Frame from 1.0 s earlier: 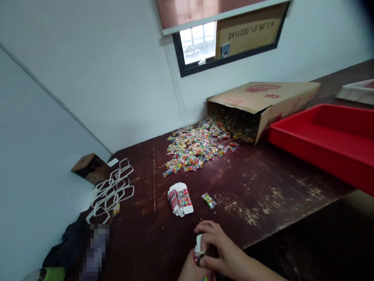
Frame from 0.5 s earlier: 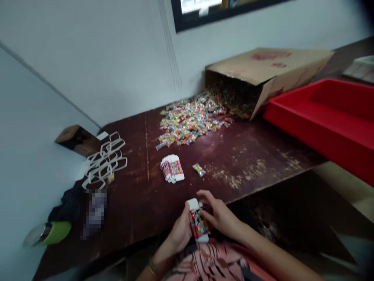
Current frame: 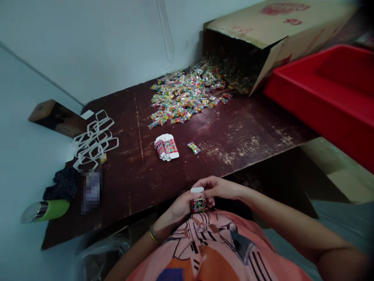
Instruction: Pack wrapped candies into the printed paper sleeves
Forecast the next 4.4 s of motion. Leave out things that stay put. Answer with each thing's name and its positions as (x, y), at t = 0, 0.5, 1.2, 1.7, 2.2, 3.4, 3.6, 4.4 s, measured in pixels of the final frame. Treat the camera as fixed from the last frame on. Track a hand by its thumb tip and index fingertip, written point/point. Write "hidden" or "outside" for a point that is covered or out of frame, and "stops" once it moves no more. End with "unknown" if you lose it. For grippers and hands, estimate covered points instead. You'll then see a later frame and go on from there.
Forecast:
printed paper sleeve: (199, 201) (196, 200) (191, 202) (175, 207) (189, 183) (188, 190) (186, 191) hidden
wrapped candy: (193, 148) (193, 148) (193, 148) (191, 164) (197, 166) hidden hidden hidden
left hand: (203, 195)/(210, 195) (194, 192)/(199, 179) (191, 208)/(193, 181) (175, 209)/(175, 202) (194, 192)/(193, 182) (188, 187)/(194, 184) (188, 193)/(194, 182) (176, 183)/(182, 179)
right hand: (200, 196)/(193, 192) (193, 188)/(189, 192) (197, 203)/(189, 199) (197, 181)/(190, 166) (199, 169)/(199, 167) (191, 187)/(183, 184) (191, 190)/(183, 185) (175, 158)/(170, 151)

